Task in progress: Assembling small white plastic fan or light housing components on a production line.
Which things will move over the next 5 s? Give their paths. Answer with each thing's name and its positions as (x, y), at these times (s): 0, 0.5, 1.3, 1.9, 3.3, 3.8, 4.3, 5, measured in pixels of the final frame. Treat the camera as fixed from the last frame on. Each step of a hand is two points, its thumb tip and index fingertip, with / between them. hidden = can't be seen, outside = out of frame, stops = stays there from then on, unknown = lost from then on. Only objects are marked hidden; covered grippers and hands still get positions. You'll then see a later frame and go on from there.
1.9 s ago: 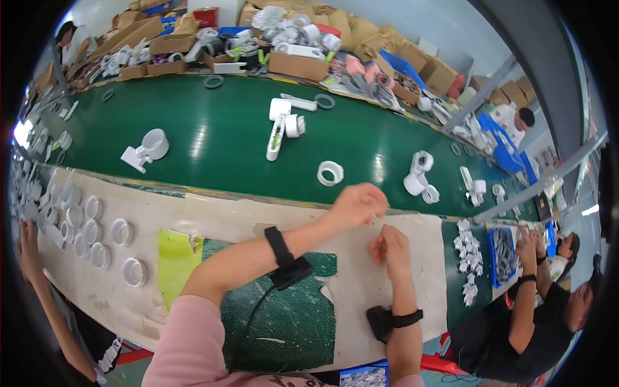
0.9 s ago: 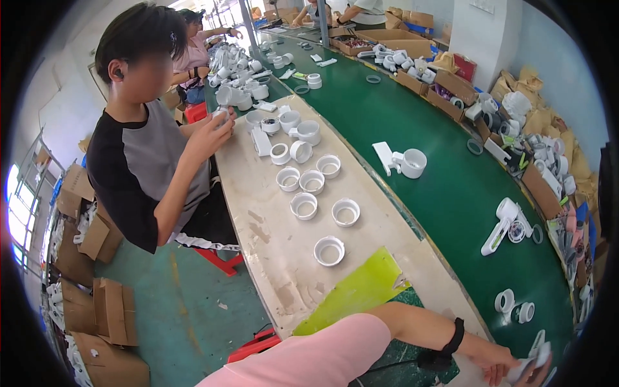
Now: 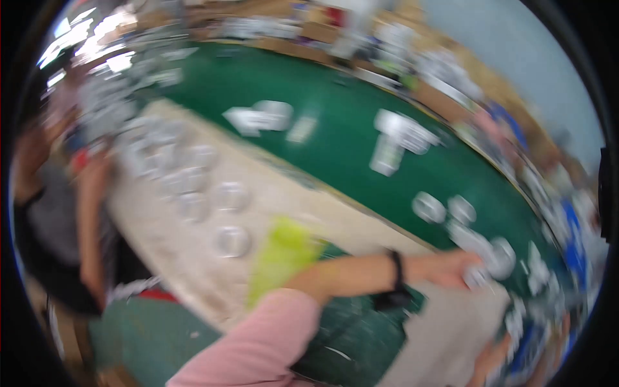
white handheld fan housing with green battery: (484, 253) (475, 256) (476, 249) (481, 263) (481, 266) (476, 265) (478, 264) (467, 253)
small white fan impeller: hidden hidden (503, 330) (459, 288) (458, 287) (454, 289) (454, 286) hidden
left hand: (479, 262)/(489, 266) (461, 273)/(474, 263) (466, 257)/(468, 261) (462, 268)/(463, 271) (458, 280)/(462, 277) (453, 280)/(456, 272) (457, 280)/(459, 272) (452, 272)/(456, 261)
right hand: (492, 335)/(506, 331) (479, 342)/(491, 337) (493, 332)/(501, 329) (453, 289)/(465, 281) (471, 286)/(459, 288) (464, 286)/(455, 291) (462, 286)/(459, 282) (442, 279)/(451, 268)

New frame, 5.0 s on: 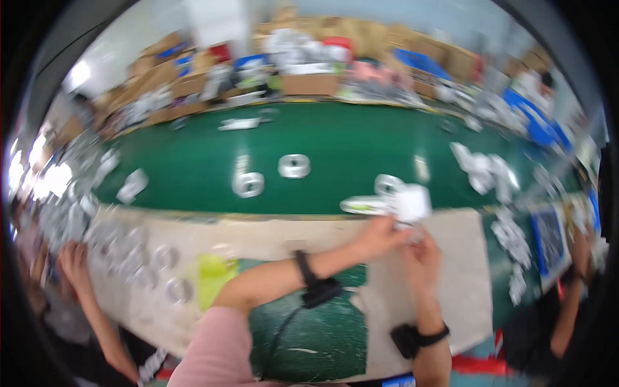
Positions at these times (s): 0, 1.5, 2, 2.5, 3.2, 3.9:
white handheld fan housing with green battery: (404, 205) (433, 213) (439, 213) (436, 217) (437, 217) (444, 222)
left hand: (410, 230)/(413, 217) (443, 235)/(437, 225) (440, 247)/(438, 232) (438, 242)/(432, 224) (432, 229)/(429, 216) (442, 239)/(433, 221)
right hand: (405, 243)/(412, 226) (429, 236)/(444, 239) (434, 242)/(442, 236) (427, 246)/(430, 240) (422, 243)/(428, 239) (432, 248)/(438, 233)

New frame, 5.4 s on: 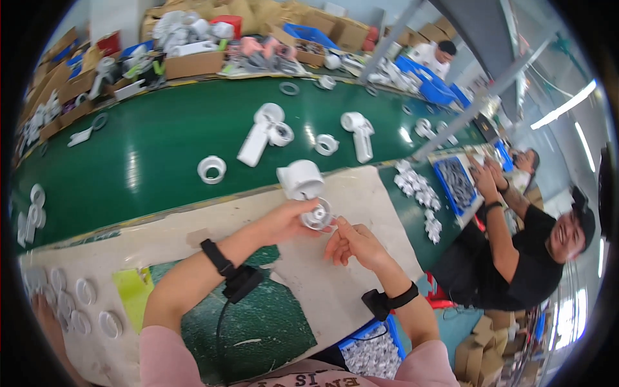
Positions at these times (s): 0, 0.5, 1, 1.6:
white handheld fan housing with green battery: (303, 186) (287, 176) (281, 168) (292, 174)
small white fan impeller: (433, 233) (434, 228) (328, 200) (309, 209)
left hand: (316, 198)/(331, 205) (296, 182)/(315, 189) (301, 180)/(306, 198) (303, 193)/(301, 194)
right hand: (341, 218)/(333, 251) (428, 236)/(440, 229) (330, 205)/(336, 183) (308, 220)/(314, 200)

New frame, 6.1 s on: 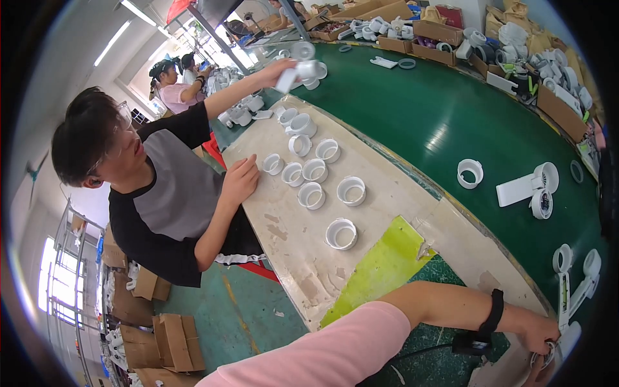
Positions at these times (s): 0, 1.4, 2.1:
left hand: (543, 352)/(542, 350) (548, 358)/(552, 356) (568, 313)/(564, 336)
right hand: (544, 356)/(547, 354) (574, 229)/(591, 197) unknown

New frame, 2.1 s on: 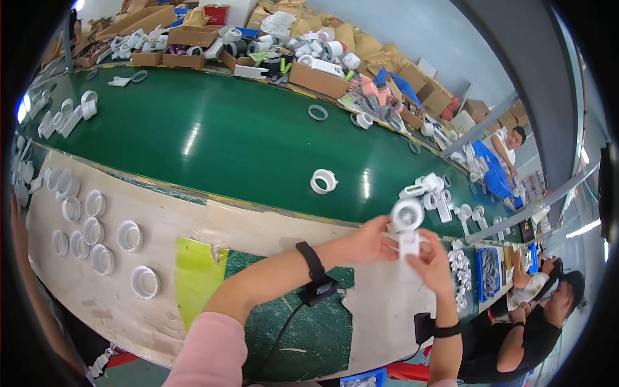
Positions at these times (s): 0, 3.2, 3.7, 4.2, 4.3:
white handheld fan housing: (407, 225) (393, 263) (386, 266) (392, 274) (394, 281)
left hand: (392, 217)/(404, 230) (412, 255)/(404, 253) (412, 253)/(410, 250) (415, 252)/(406, 255) (415, 250)/(409, 252)

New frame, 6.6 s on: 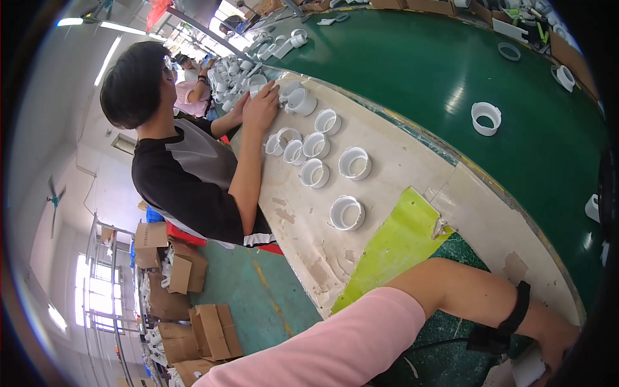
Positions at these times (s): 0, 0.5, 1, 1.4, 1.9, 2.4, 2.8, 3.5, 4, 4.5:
white handheld fan housing with green battery: hidden hidden hidden hidden hidden (589, 220) (584, 217) (567, 187) (534, 165) (531, 165)
white handheld fan housing: hidden hidden hidden (545, 161) (522, 156) stops

